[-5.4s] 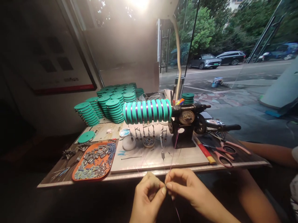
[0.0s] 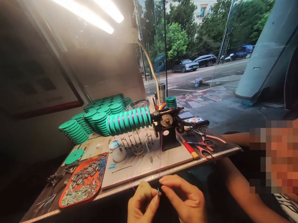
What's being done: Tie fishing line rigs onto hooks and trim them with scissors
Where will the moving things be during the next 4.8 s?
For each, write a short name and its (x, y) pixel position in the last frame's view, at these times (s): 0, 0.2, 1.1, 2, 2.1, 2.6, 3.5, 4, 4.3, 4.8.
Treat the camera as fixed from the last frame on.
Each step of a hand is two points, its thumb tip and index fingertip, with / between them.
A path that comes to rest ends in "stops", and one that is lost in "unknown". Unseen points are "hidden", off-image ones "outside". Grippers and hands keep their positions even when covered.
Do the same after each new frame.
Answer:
right hand: (164, 187)/(163, 188) (168, 192)/(158, 189) (165, 196)/(155, 190) (160, 187)/(161, 185) (161, 187)/(162, 185) (161, 188)/(161, 189) (159, 188)/(159, 190) (159, 189)/(158, 191) (157, 193)/(156, 196) (158, 192)/(156, 195)

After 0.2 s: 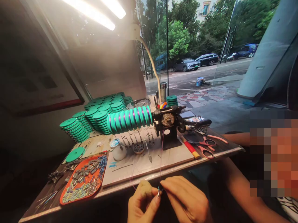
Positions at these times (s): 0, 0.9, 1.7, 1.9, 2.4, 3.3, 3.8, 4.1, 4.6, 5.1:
right hand: (169, 191)/(159, 188) (165, 195)/(155, 189) (160, 186)/(162, 184) (162, 186)/(162, 184) (161, 187)/(162, 188) (160, 188)/(160, 189) (159, 188)/(159, 190) (158, 192)/(156, 195) (158, 191)/(157, 194) (159, 191)/(158, 192)

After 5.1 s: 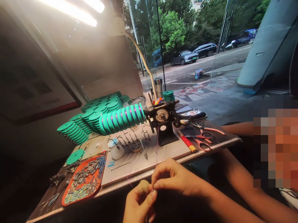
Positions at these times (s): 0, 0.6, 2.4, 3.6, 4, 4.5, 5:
fishing line rig with small metal fittings: (153, 188) (153, 185) (154, 184) (153, 183) (152, 182) (129, 194) (119, 190)
left hand: (159, 189)/(155, 194) (156, 188)/(154, 190) (152, 185)/(155, 188) (155, 182)/(151, 186) (154, 183)/(151, 188) (133, 199)/(127, 205) (114, 190)/(110, 194)
right hand: (154, 188)/(152, 189) (161, 196)/(160, 199) (166, 176)/(166, 186) (167, 196)/(158, 200) (164, 198)/(154, 201) unknown

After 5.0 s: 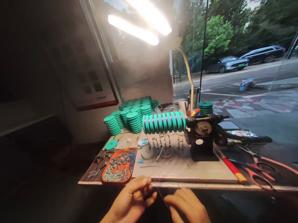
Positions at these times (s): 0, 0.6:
fishing line rig with small metal fittings: (154, 182) (145, 169)
left hand: (149, 180)/(146, 182) (147, 170)/(146, 171)

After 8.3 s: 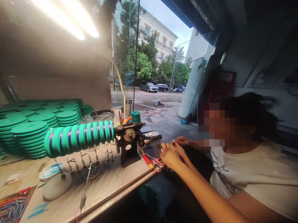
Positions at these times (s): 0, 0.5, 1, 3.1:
pink-handled pliers: (159, 146) (161, 148) (146, 219) (151, 173)
red and yellow thread snips: (147, 160) (147, 160) (147, 160) outside
right hand: (160, 152)/(162, 147) (160, 151)/(162, 146) (155, 222)/(143, 216) (129, 221)/(121, 207)

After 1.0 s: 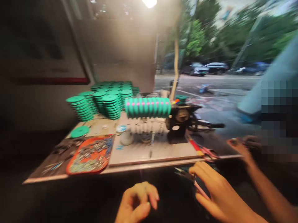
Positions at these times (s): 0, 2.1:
pink-handled pliers: (193, 183) (207, 149)
red and yellow thread snips: (196, 147) (172, 172)
left hand: (146, 212)/(142, 219) (153, 221)/outside
right hand: (200, 189)/(188, 179) (179, 176)/(170, 164)

